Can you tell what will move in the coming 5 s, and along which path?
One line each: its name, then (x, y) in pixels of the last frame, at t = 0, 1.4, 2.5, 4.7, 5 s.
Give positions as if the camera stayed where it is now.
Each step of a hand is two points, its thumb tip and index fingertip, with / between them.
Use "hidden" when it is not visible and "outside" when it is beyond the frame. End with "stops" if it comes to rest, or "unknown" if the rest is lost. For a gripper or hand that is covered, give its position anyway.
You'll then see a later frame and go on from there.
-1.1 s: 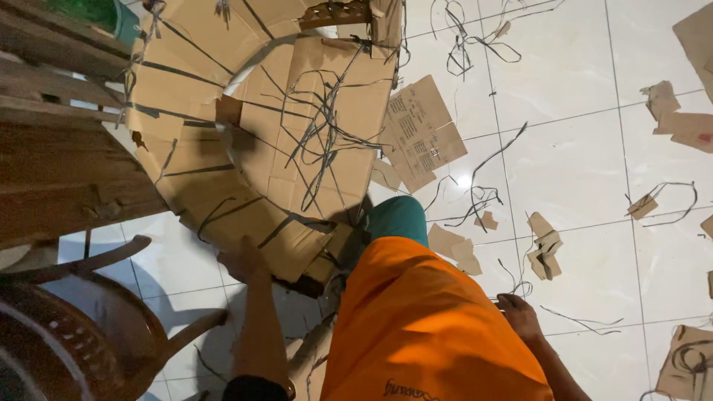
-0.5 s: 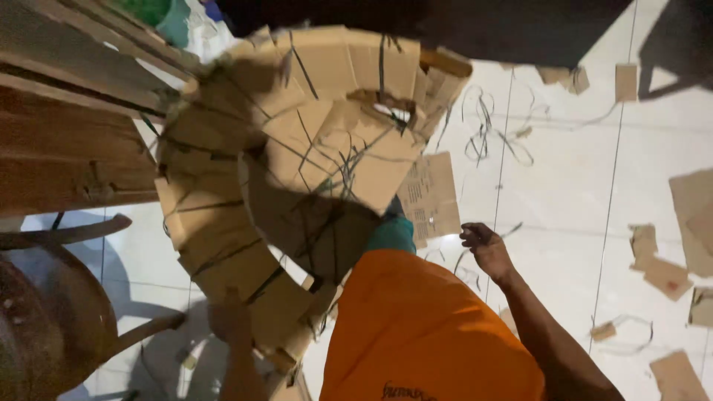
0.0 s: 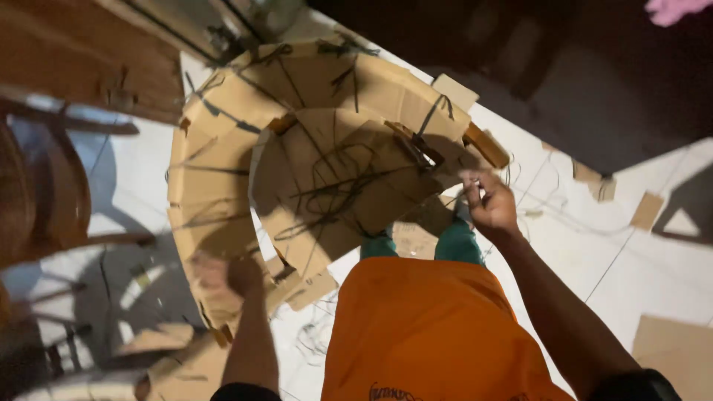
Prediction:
cardboard-wrapped wooden armchair: (323, 169) (267, 140) (299, 158) stops
gray plastic tying string: hidden (337, 189) (379, 140) outside (422, 31)
left hand: (246, 257)/(243, 258) (341, 202)/(338, 196) (349, 177)/(331, 178) (460, 46)/(453, 57) (420, 28)/(408, 36)
right hand: (468, 183)/(462, 172) (413, 90)/(419, 61) (415, 91)/(409, 47) unknown

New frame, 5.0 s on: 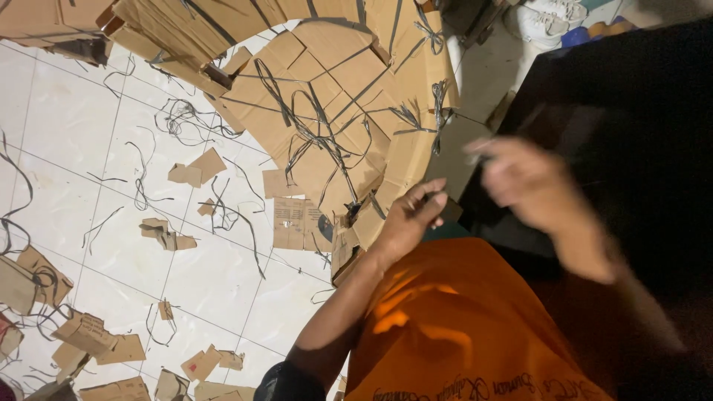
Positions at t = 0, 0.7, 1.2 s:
gray plastic tying string: (451, 198) (412, 169) (392, 160)
left hand: (441, 199)/(441, 186) (388, 166)/(391, 170) (336, 145)/(338, 148)
right hand: (507, 171)/(501, 134) (440, 173)/(434, 176) (459, 178)/(452, 182)

